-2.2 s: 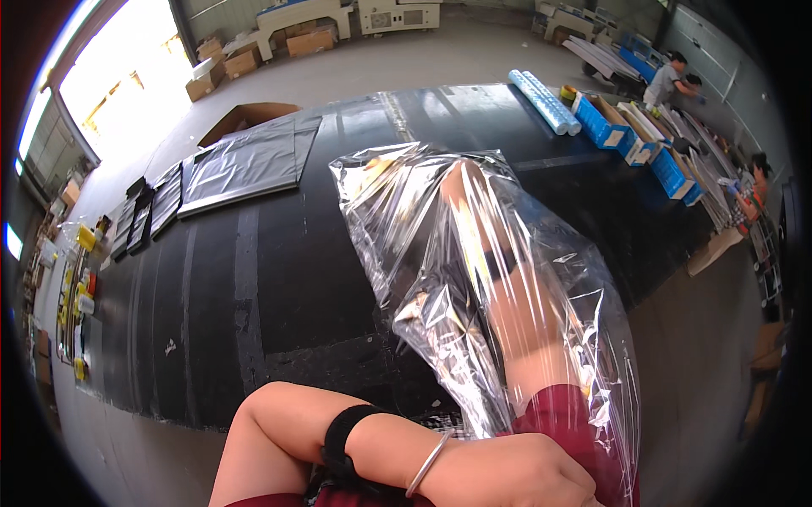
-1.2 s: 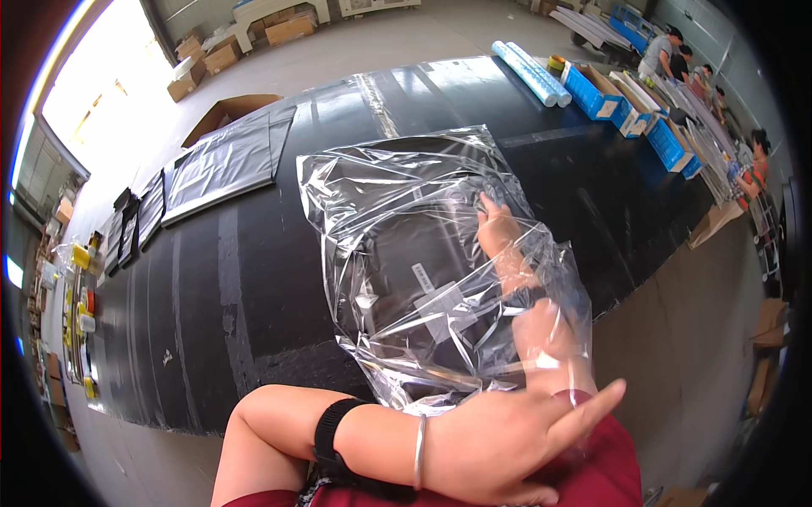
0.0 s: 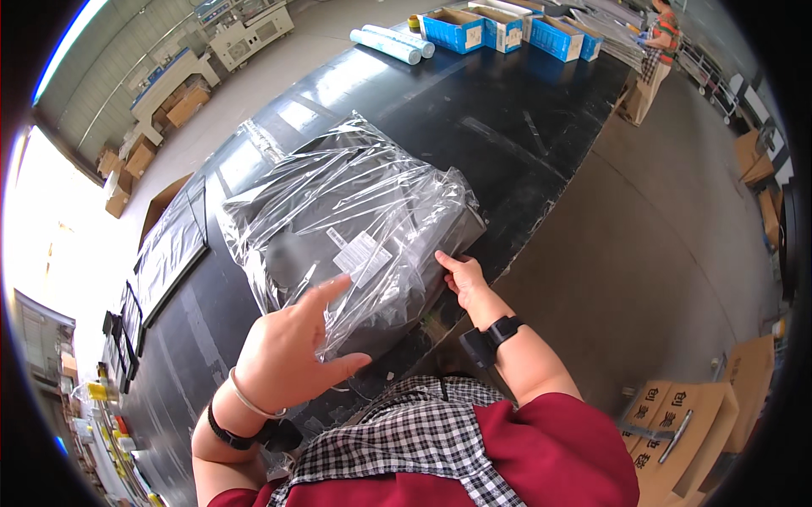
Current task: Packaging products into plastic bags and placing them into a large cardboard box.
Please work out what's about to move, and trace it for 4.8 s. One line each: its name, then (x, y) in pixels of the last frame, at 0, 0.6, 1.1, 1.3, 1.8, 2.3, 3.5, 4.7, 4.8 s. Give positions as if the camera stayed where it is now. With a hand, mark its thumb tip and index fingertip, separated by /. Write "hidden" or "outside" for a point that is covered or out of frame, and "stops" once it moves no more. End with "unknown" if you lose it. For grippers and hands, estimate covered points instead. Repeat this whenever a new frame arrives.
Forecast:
clear plastic bag: (353, 234) (354, 238) (336, 232) (362, 234) (357, 225) (353, 250) (355, 266) (357, 268) (348, 286)
folded black fabric product: (355, 241) (365, 241) (346, 239) (366, 244) (353, 229) (347, 246) (333, 242) (325, 225) (331, 234)
left hand: (348, 346)/(342, 293) (344, 313)/(361, 304) (392, 257)/(383, 193) (388, 248)/(375, 231) (467, 229)/(464, 226) (365, 386)/(318, 330) (316, 445)/(311, 423) (291, 339)/(300, 328) (309, 373)/(312, 368)
right hand: (435, 254)/(447, 257) (430, 275)/(431, 267) (384, 284)/(387, 278) (424, 314)/(423, 320) (399, 297)/(399, 287) (419, 250)/(427, 248) (448, 265)/(476, 250) (437, 229)/(437, 222) (464, 243)/(462, 238)

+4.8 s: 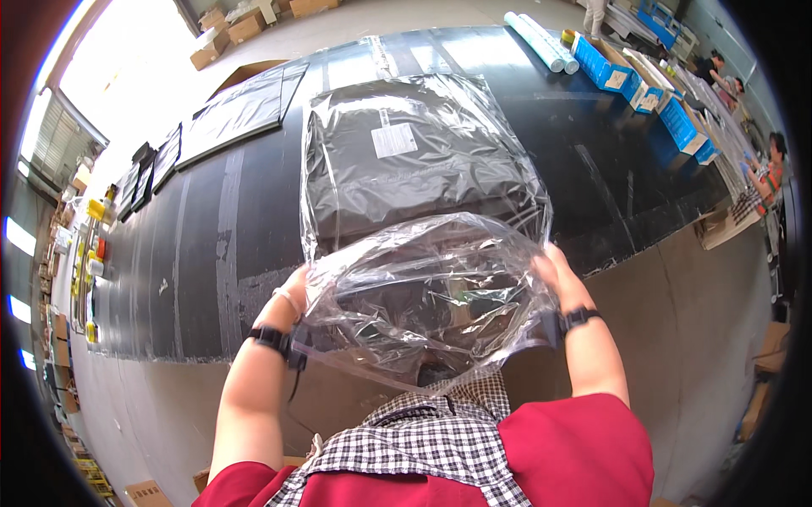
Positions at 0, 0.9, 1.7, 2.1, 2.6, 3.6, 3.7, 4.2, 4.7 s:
clear plastic bag: (425, 228) (461, 287) (451, 300) (419, 325) (387, 349) (450, 331) (469, 334) (478, 266) (533, 225)
left hand: (335, 279)/(338, 278) (331, 419)/(326, 420) (329, 434)/(333, 436) (319, 441)/(327, 438) (322, 453)/(326, 445) (309, 417)/(306, 418) (307, 427)/(304, 428) (272, 416)/(267, 416) (154, 282)/(175, 273)
right hand: (544, 259)/(544, 254) (588, 378)/(589, 375) (598, 392)/(601, 388) (371, 458)/(360, 449) (326, 462)/(324, 455) outside outside (595, 417)/(639, 382) (680, 262)/(683, 245)

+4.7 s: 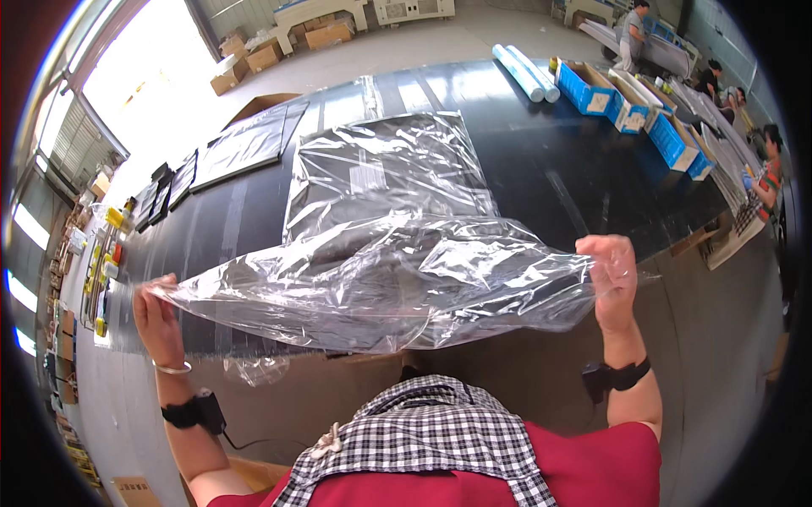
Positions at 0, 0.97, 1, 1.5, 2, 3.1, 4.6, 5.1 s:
clear plastic bag: (387, 241) (385, 188) (388, 190) (374, 141) (403, 134) (376, 173) (387, 184) (388, 191)
left hand: (143, 290)/(158, 285) (282, 162)/(282, 167) (284, 163)/(284, 168) (247, 138)/(248, 138) (453, 77)/(457, 66) (304, 128)/(296, 127) (359, 162)/(352, 144) (333, 163)/(316, 152)
right hand: (592, 262)/(597, 244) (478, 122)/(483, 127) (478, 125)/(483, 129) (499, 91)/(500, 93) (484, 70)/(490, 69) (509, 77)/(511, 81) (385, 161)/(389, 145) (442, 150)/(454, 130)

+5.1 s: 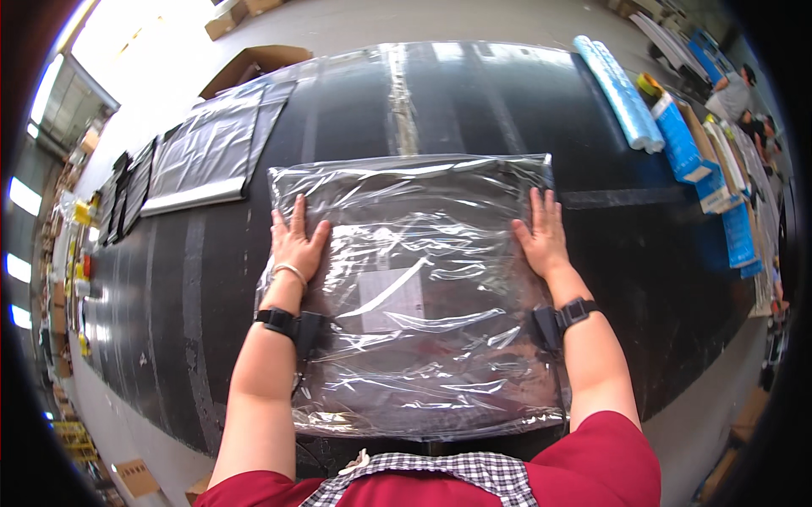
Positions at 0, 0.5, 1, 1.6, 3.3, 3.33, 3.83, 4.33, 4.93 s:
left hand: (327, 224)/(299, 196) (326, 225)/(298, 198) (329, 225)/(301, 198) (334, 247)/(311, 204) unknown

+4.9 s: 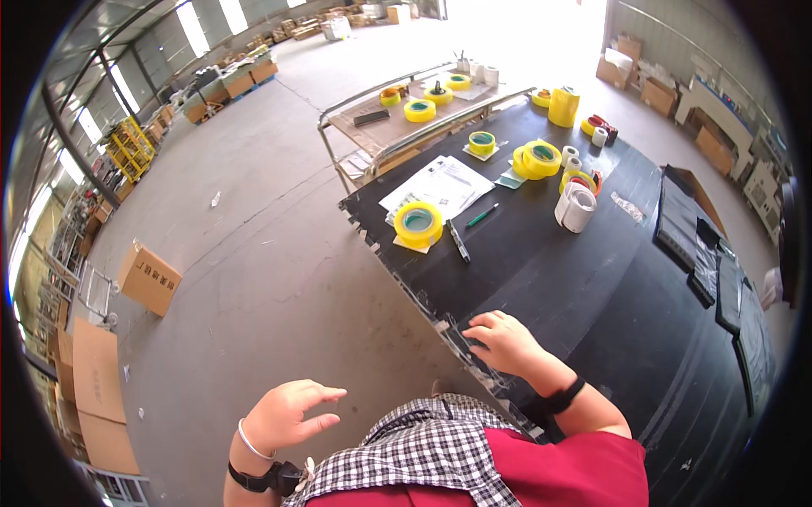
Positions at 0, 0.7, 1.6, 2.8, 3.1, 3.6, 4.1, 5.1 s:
strip of white shipping labels: (431, 196) (430, 184) (451, 160) (519, 284) (564, 424) (619, 499) outside hidden
left hand: (340, 425)/(345, 401) (423, 199)/(426, 193) (448, 170)/(445, 164) (497, 233)/(507, 273) (504, 403)/(523, 412) (575, 478)/(583, 485) outside unknown
right hand: (475, 351)/(469, 337) (419, 264)/(425, 235) (426, 241)/(423, 231) (523, 302)/(509, 295) (585, 436)/(572, 418) outside/(617, 492) unknown

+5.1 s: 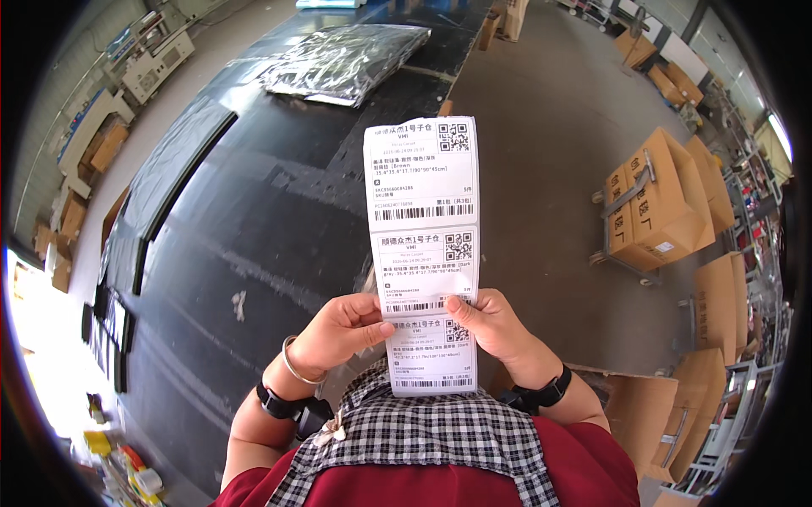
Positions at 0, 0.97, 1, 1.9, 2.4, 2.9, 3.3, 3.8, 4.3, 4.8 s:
strip of white shipping labels: (426, 257) (480, 69) (481, 66) (424, 44) (406, 52) (394, 58) (369, 83) (368, 90) (386, 93) (405, 159)
single white shipping label: (421, 171) (467, 24) (469, 21) (407, 17) (386, 26) (372, 33) (362, 2) (338, 55) (345, 37) hidden
left hand: (390, 323)/(406, 309) (479, 112)/(479, 109) (482, 109)/(481, 106) (412, 41)/(413, 46) (393, 51)/(389, 54) (379, 58)/(375, 60) (358, 83)/(349, 87) (357, 90)/(347, 98) (371, 97)/(360, 99) (405, 163)/(389, 167)
right hand: (451, 299)/(427, 308) (488, 42)/(481, 46) (489, 40)/(483, 43) (423, 30)/(424, 1) (393, 48)/(381, 44) (370, 53)/(368, 60) outside (332, 70)/(321, 60) (358, 59)/(344, 51) (416, 144)/(413, 148)

